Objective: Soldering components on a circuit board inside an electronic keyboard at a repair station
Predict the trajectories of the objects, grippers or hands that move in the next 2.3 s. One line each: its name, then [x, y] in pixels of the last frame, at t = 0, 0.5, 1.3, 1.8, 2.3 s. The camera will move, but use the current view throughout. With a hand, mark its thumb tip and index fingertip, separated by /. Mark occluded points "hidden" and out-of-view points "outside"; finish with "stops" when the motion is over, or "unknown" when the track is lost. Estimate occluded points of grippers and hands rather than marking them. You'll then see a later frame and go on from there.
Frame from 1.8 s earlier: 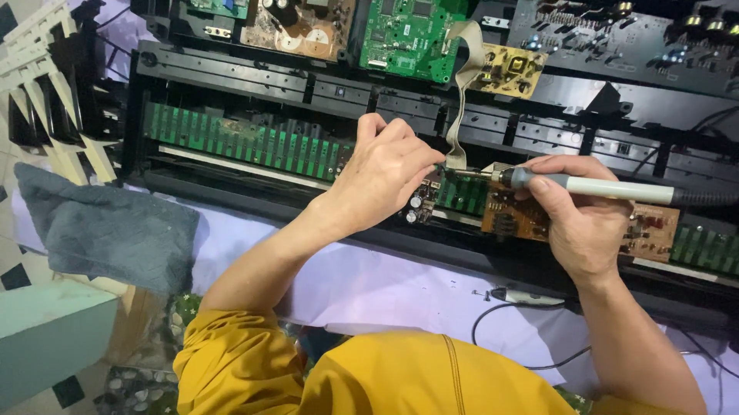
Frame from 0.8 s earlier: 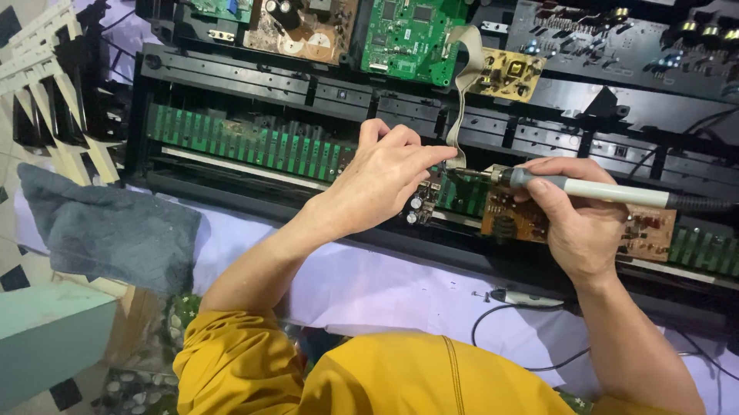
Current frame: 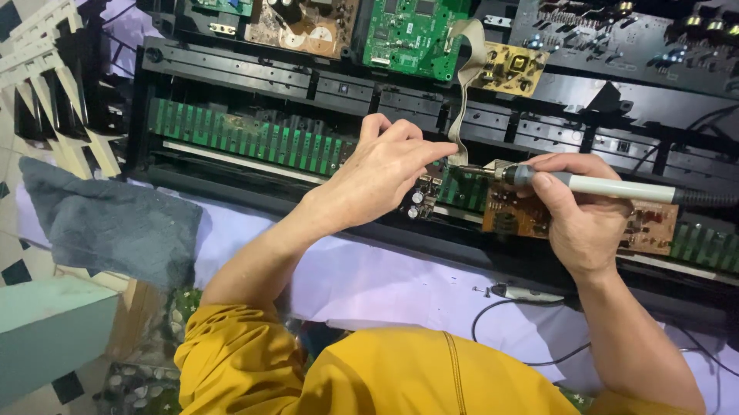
left hand: [422, 168]/[454, 148] [422, 180]/[437, 164] stops

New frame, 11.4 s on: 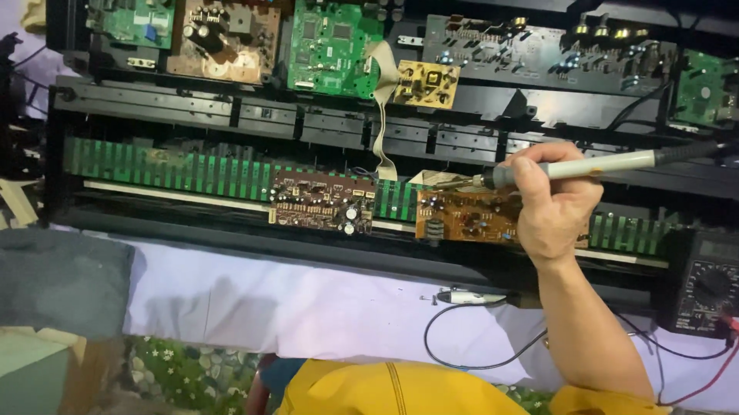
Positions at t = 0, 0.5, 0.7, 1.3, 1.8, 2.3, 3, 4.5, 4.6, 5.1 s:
grey and white soldering iron: [562, 169] [563, 169] [564, 169] [555, 170] [509, 171] [494, 177] [492, 180] [594, 181] [592, 180] [587, 176]
right hand: [518, 155]/[518, 165] [525, 159]/[522, 163] [525, 158]/[522, 162] [521, 159]/[520, 162] [470, 163]/[474, 164] [448, 170]/[455, 169] [447, 173]/[454, 170] [568, 159]/[547, 175] [566, 159]/[547, 175] [555, 156]/[537, 171]

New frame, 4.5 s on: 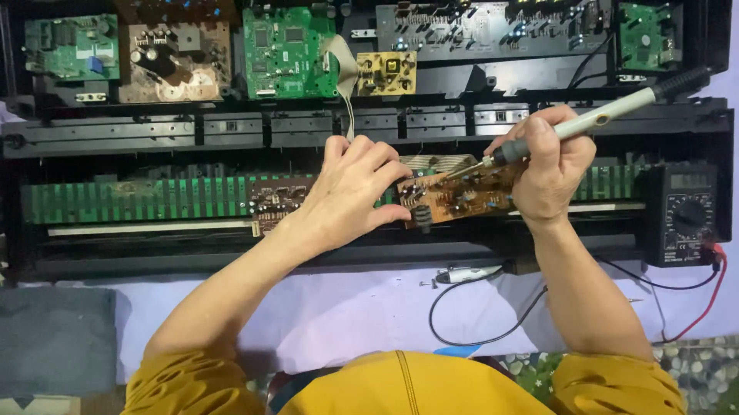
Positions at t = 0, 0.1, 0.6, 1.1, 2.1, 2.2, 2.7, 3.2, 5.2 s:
grey and white soldering iron: [563, 130] [561, 129] [556, 129] [555, 130] [557, 131] [563, 129] [551, 136] stops
left hand: [410, 217]/[400, 177] [407, 214]/[401, 178] [403, 209]/[402, 178] [403, 208]/[402, 178] [419, 220]/[409, 173] [421, 245]/[419, 173] [402, 224]/[403, 177] [407, 228]/[414, 173] outside/[637, 392]
right hand: [535, 113]/[519, 134] [533, 114]/[518, 134] [522, 115]/[508, 134] [522, 117]/[509, 133] [527, 120]/[515, 135] [534, 117]/[523, 130] [522, 124]/[512, 135] [507, 132]/[506, 139] [499, 134]/[502, 136]

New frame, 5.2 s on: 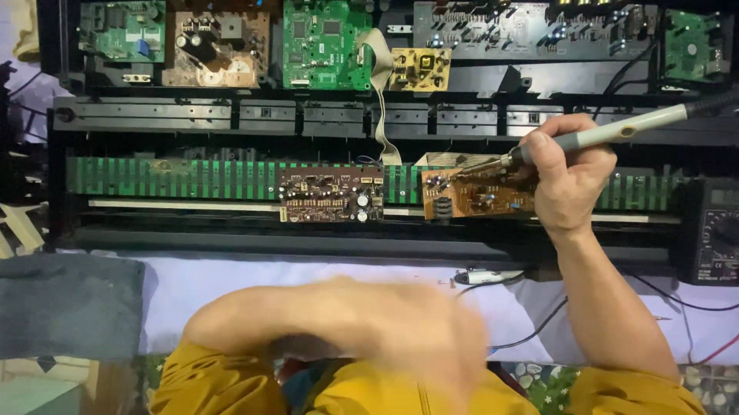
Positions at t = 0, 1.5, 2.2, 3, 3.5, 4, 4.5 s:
grey and white soldering iron: [588, 137] [589, 139] [603, 137] [587, 137] stops
left hand: outside/[674, 407] [433, 224]/[438, 171] stops
right hand: [536, 135]/[539, 138] [539, 137]/[540, 141] [553, 132]/[554, 136] [538, 135]/[541, 138] stops

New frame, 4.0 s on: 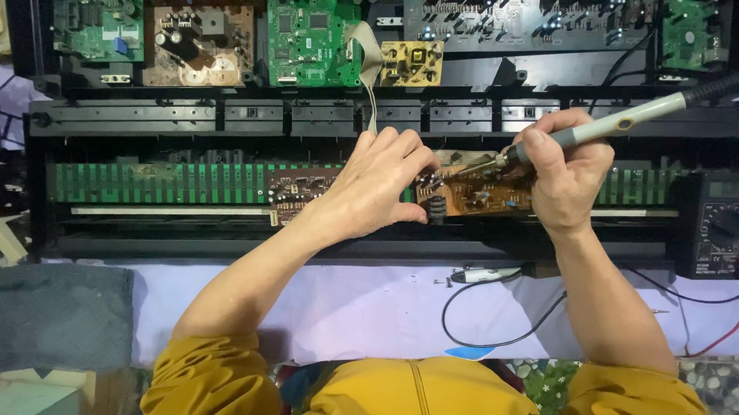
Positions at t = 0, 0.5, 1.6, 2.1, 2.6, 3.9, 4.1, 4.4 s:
grey and white soldering iron: [583, 133] [582, 133] [581, 140] [580, 140] [578, 147] [576, 152] stops
right hand: [532, 131]/[535, 135] [530, 133]/[531, 136] [525, 140]/[530, 140] [523, 140]/[528, 141] [518, 152]/[523, 145] stops

